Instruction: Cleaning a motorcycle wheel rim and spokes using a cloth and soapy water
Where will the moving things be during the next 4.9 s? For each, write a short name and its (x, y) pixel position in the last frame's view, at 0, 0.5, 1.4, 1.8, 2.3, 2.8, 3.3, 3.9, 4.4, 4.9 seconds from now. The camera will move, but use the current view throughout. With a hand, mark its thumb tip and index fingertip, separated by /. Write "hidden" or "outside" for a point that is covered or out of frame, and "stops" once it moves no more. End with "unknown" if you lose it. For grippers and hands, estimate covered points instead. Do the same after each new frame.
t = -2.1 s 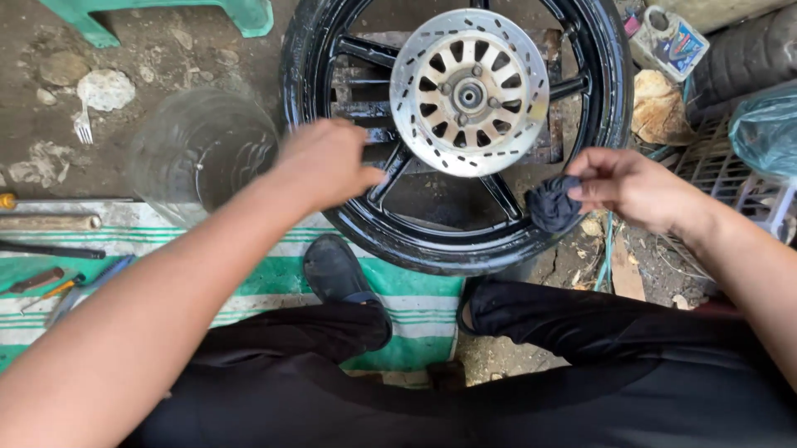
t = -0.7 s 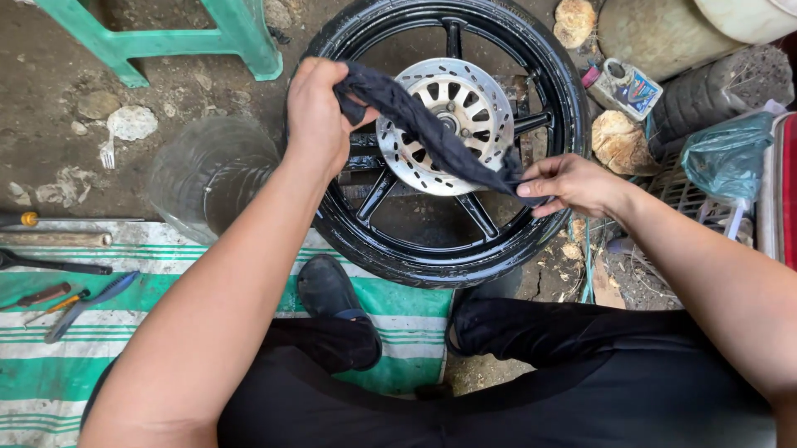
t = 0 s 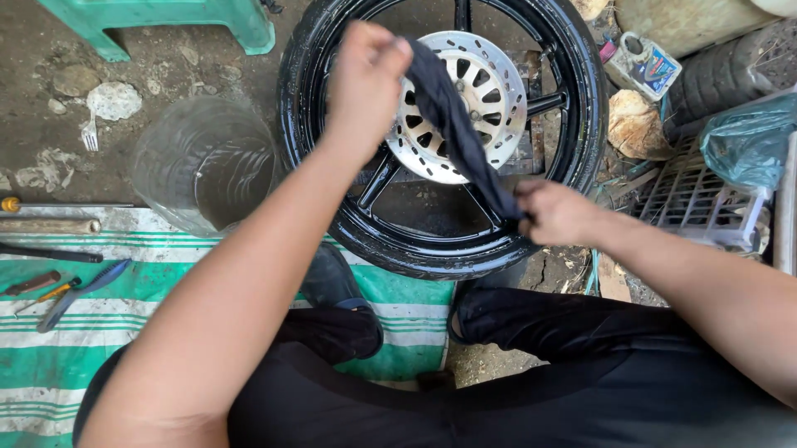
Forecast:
dark cleaning cloth: (455, 128) (467, 160) (465, 155) (465, 153) (466, 156) (465, 156) (458, 147) (466, 161) (465, 164) (480, 167)
left hand: (403, 48)/(398, 49) (437, 182)/(430, 139) (428, 161)/(429, 137) (423, 153)/(426, 139) (420, 154)/(425, 140) (422, 156)/(427, 141) (420, 108)/(421, 103) (427, 168)/(431, 143) (430, 162)/(430, 138) (445, 137)/(435, 139)
right hand: (531, 228)/(522, 228) (515, 252)/(525, 236) (508, 244)/(520, 236) (526, 225)/(526, 225) (511, 243)/(517, 231) (522, 235)/(531, 238) (542, 210)/(548, 207) (507, 239)/(513, 228) (502, 241)/(513, 238) (548, 212)/(553, 210)

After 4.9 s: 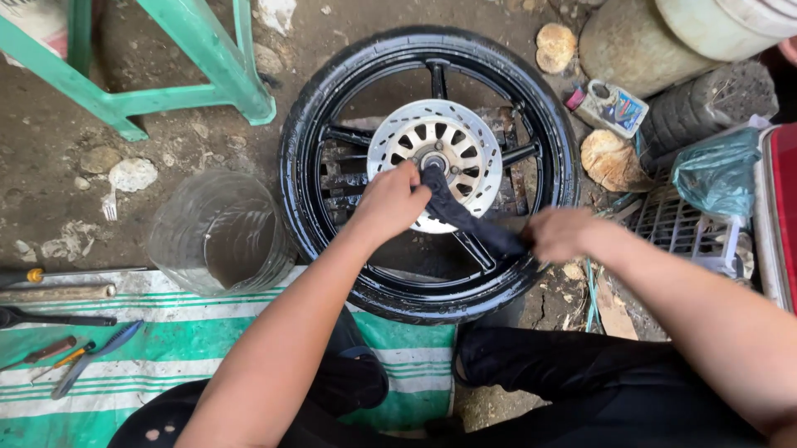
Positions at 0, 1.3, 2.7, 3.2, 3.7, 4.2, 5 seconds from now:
dark cleaning cloth: (463, 218) (431, 122) (385, 197) (450, 137) (430, 136) (442, 144) (467, 162)
left hand: (427, 195)/(418, 197) (319, 224)/(308, 182) (318, 255)/(298, 179) (317, 255)/(297, 179) (316, 256)/(297, 180) (313, 259)/(296, 179) (309, 254)/(296, 173)
right hand: (532, 254)/(538, 252) (406, 158)/(415, 118) (400, 212)/(379, 200) (471, 127)/(476, 122) (388, 101)/(413, 111) (442, 129)/(455, 114) (477, 157)/(490, 163)

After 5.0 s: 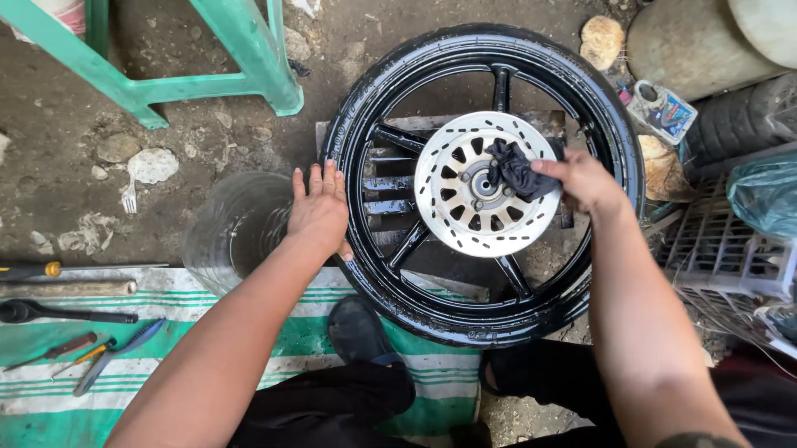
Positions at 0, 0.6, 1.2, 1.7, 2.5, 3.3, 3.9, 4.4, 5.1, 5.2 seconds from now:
dark cleaning cloth: (523, 171) (520, 164) (443, 181) (458, 141) (434, 219) (527, 201) (524, 127) (477, 133) (568, 192) (639, 160)
black motorcycle wheel with silver brake disc: (484, 185) (484, 185) (484, 185) (484, 185) (484, 185) (480, 168) stops
left hand: (349, 261)/(337, 174) (350, 259)/(338, 175) (347, 264)/(337, 175) (349, 263)/(336, 173) (356, 260)/(338, 175) (429, 325)/(399, 290) (356, 264)/(346, 183) (350, 268)/(343, 186) (356, 267)/(345, 179) (356, 266)/(345, 178)
right hand: (536, 166)/(549, 172) (531, 166)/(541, 166) (426, 182)/(412, 168) (465, 141)/(474, 132) (434, 214)/(429, 216) (534, 189)/(542, 191) (514, 114)/(521, 114) (456, 116)/(461, 92) (601, 188)/(608, 174) (669, 153)/(669, 139)

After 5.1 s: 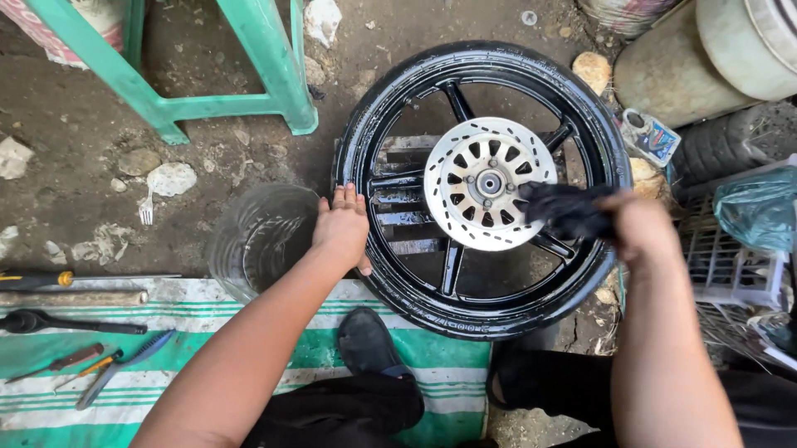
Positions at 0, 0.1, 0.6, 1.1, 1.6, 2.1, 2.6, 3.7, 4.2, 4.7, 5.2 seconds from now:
dark cleaning cloth: (570, 209) (635, 178) (647, 62) (539, 87) (539, 90) (535, 84) (528, 80) (520, 78) (515, 74) (497, 81) (488, 77)
right hand: (601, 205)/(607, 193) (662, 172)/(661, 160) (684, 28)/(674, 33) (547, 98)/(534, 79) (550, 101)/(534, 86) (541, 91)/(535, 87) (531, 92)/(529, 86) (530, 87)/(517, 78) (530, 88)/(514, 68) (519, 93)/(499, 74) (515, 92)/(488, 73)

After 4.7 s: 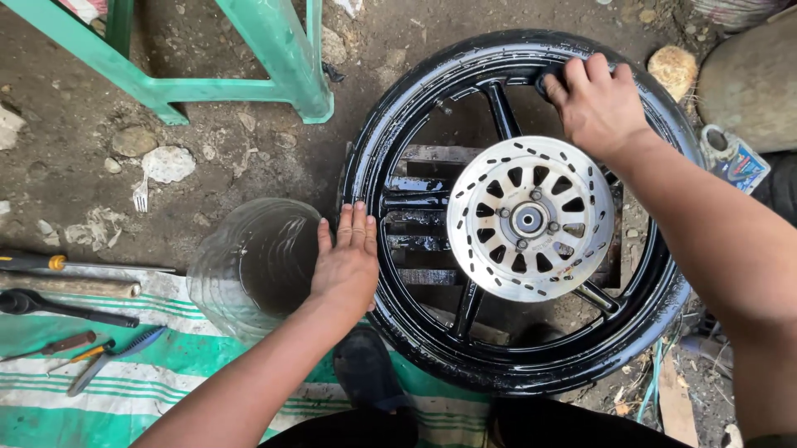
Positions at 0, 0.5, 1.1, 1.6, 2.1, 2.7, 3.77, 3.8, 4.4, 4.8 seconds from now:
dark cleaning cloth: (548, 82) (537, 76) (582, 88) (570, 87) (570, 85) (578, 91) (608, 106) (605, 107) (607, 100) (598, 82)
right hand: (574, 101)/(551, 72) (568, 100)/(537, 70) (600, 111)/(585, 85) (590, 109)/(568, 83) (594, 110)/(571, 81) (601, 112)/(576, 79) (625, 126)/(607, 99) (623, 125)/(602, 97) (620, 121)/(610, 112) (594, 131)/(587, 91)

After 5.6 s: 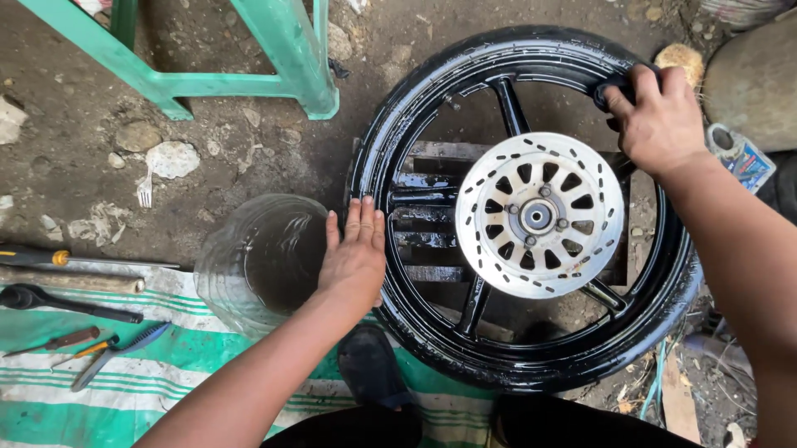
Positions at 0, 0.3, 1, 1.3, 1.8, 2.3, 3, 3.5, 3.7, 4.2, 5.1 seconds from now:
dark cleaning cloth: (611, 92) (464, 88) (424, 123) (396, 165) (428, 112) (433, 132) (350, 173) (253, 255) (282, 276) (283, 288) (286, 260)
left hand: (373, 305)/(378, 214) (362, 288)/(377, 213) (369, 304)/(377, 212) (369, 305)/(374, 212) (371, 306)/(372, 212) (369, 306)/(372, 211) (372, 306)/(370, 221) (236, 269)/(247, 266) (278, 248)/(281, 247) (283, 279)/(280, 271) (282, 244)/(278, 236)
right hand: (624, 115)/(605, 89) (498, 101)/(466, 86) (447, 137)/(422, 124) (398, 138)/(409, 135) (411, 116)/(426, 108) (411, 138)/(430, 122) (351, 184)/(357, 143) (252, 272)/(263, 226) (288, 296)/(285, 272) (325, 345)/(317, 326) (329, 325)/(322, 310)

